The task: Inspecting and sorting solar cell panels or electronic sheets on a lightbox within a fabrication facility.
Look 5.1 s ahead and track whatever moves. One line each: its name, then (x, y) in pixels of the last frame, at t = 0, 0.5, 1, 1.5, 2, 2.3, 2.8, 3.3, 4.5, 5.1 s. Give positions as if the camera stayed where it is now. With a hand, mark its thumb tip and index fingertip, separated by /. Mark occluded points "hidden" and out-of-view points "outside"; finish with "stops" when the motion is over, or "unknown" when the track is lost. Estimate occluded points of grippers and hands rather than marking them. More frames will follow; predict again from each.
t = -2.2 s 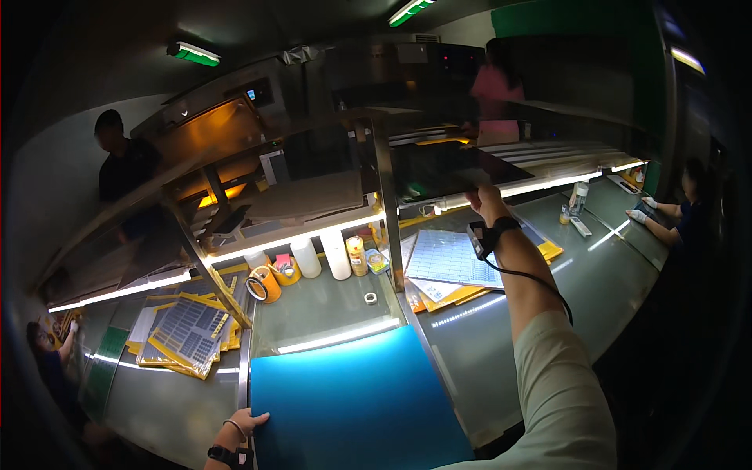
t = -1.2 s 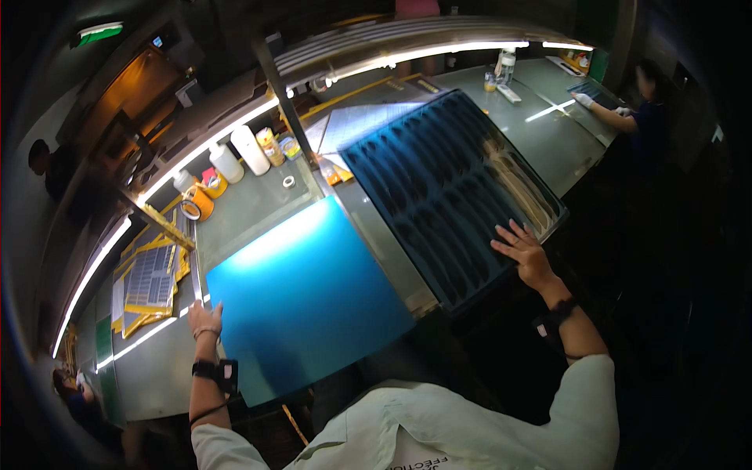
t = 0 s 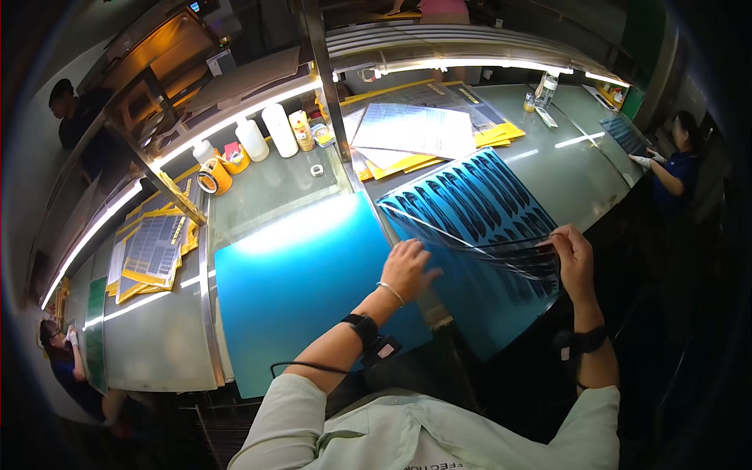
blue panel: (303, 288) (303, 288) (303, 288) (303, 288) (303, 288) (303, 288) (303, 288) (303, 288) (303, 288) (302, 304)
clear film with black curved shapes: (476, 217) (514, 137) (464, 246) (302, 301) (303, 293) (303, 300) stops
left hand: (434, 269)/(426, 246) (461, 275)/(445, 236) (384, 241)/(384, 242) (222, 299)/(227, 299) (217, 287)/(222, 285) (224, 278)/(221, 278) (224, 266)/(222, 253) (223, 272)/(222, 255) (234, 272)/(215, 264) (248, 403)/(246, 402)
right hand: (553, 239)/(552, 243) (671, 236)/(664, 235) (545, 315)/(551, 302) (431, 342)/(438, 341) (425, 343)/(434, 343) (432, 342)/(440, 339) (439, 345)/(445, 337) (434, 349)/(436, 317) (414, 333)/(415, 299) (434, 320)/(410, 306)

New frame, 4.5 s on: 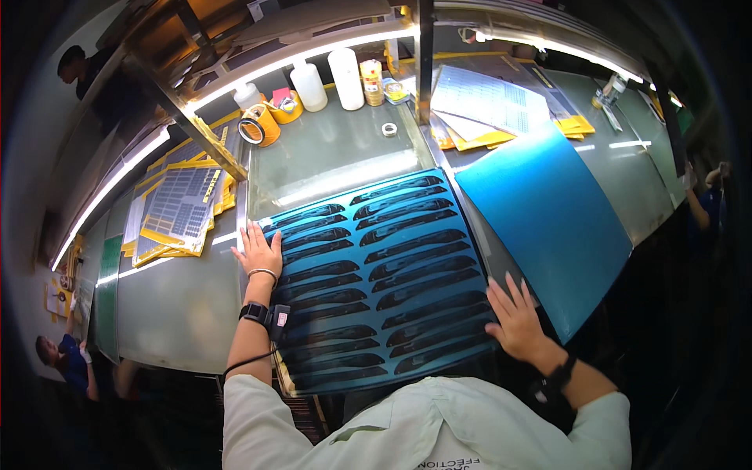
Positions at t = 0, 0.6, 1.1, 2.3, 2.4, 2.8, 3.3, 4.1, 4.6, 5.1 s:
blue panel: (367, 280) (367, 281) (355, 161) hidden hidden hidden hidden hidden hidden hidden
blue panel: hidden hidden hidden (637, 220) (651, 206) (559, 255) (565, 249) (544, 247) (554, 236) (554, 236)
clear film with black curved shapes: hidden hidden hidden hidden hidden (561, 253) (566, 250) (620, 241) (550, 282) (440, 280)
left hand: (278, 237)/(254, 226) (286, 387)/(282, 384) (112, 405)/(100, 361) (454, 291)/(463, 262) (485, 267)/(496, 245) (493, 246)/(530, 250) (489, 253)/(534, 262) (490, 248)/(492, 264) (460, 231)/(497, 241) (330, 259)/(335, 249)
right hand: (487, 326)/(493, 290) (506, 313)/(488, 297) (617, 163)/(584, 160) (675, 294)/(675, 285) (684, 302)/(686, 291) (554, 353)/(561, 323) (534, 346)/(537, 340) (671, 269)/(669, 267) (684, 334)/(690, 326) (559, 345)/(559, 334)

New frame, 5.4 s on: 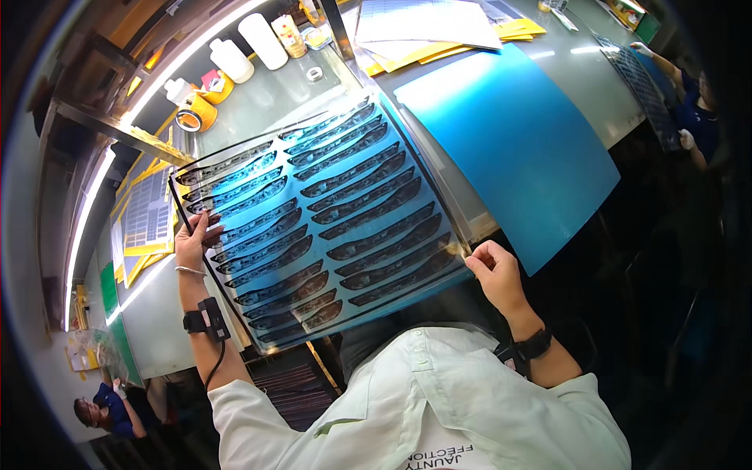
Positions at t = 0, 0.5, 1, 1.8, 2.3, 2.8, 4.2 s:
clear film with black curved shapes: (311, 217) (312, 218) (324, 229) (319, 224) (327, 223) (322, 219) (322, 237)
left hand: (203, 215)/(207, 213) (203, 217)/(209, 215) (227, 204)/(210, 197) (229, 200)/(219, 192) (227, 204)/(218, 193) (235, 203)/(214, 196) (267, 356)/(275, 354)
right hand: (470, 261)/(477, 262) (471, 267)/(481, 269) (487, 262)/(495, 262) (468, 246)/(457, 212) (382, 117)/(378, 97) (376, 119)/(374, 95) (454, 247)/(437, 229)

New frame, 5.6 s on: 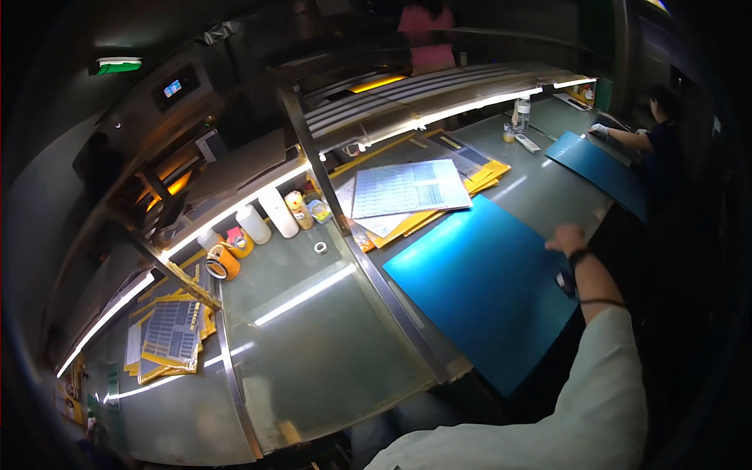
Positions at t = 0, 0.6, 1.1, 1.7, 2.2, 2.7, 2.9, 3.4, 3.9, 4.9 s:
blue panel: (484, 288) (459, 340) (620, 344) (605, 363) (557, 359) (550, 366) hidden hidden hidden hidden
left hand: (331, 461)/(332, 454) (379, 396)/(385, 373) (371, 365)/(372, 346) (309, 416)/(296, 385) (316, 440)/(295, 391) stops
right hand: (548, 245)/(563, 235) (541, 373)/(534, 366) (646, 417)/(652, 404) (605, 384)/(610, 375) (537, 385)/(553, 373) (531, 382)/(547, 371) (535, 378)/(547, 370) stops

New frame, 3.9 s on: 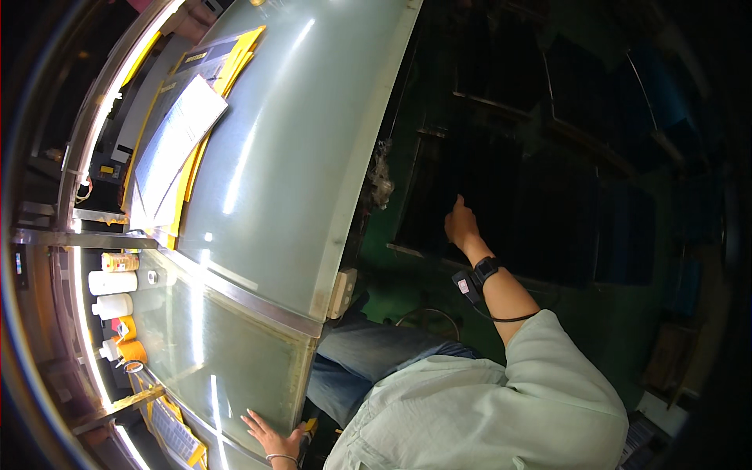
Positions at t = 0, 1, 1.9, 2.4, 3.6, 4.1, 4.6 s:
white copper-edged panel: hidden hidden hidden hidden hidden (128, 459) outside

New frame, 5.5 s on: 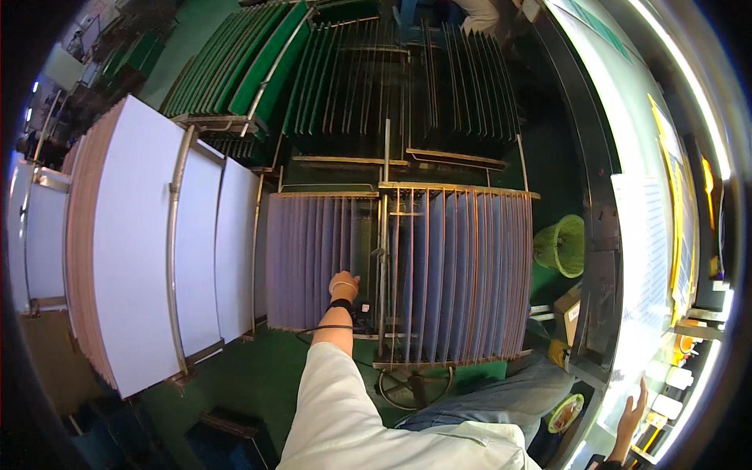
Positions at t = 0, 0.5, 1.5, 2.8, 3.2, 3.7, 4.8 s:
white copper-edged panel: (640, 270) (640, 270) (640, 270) (640, 270) (631, 286) (654, 320) (591, 253)
clear film with fine grid pattern: (640, 270) (640, 270) (640, 270) (640, 270) (631, 286) (661, 308) (607, 270)
white copper-edged panel: (350, 253) (308, 269) (669, 375) (591, 447) (617, 469) stops
left hand: (357, 278)/(349, 281) (284, 299)/(277, 308) (571, 376)/(564, 371) outside (602, 311)/(636, 302) (676, 310)/(682, 306) (580, 228)/(574, 241)
right hand: (632, 402)/(644, 381) (647, 392)/(659, 372) (643, 405)/(639, 394) (607, 449)/(610, 447) (606, 457)/(617, 445) (617, 450)/(626, 439) (549, 389)/(572, 367)

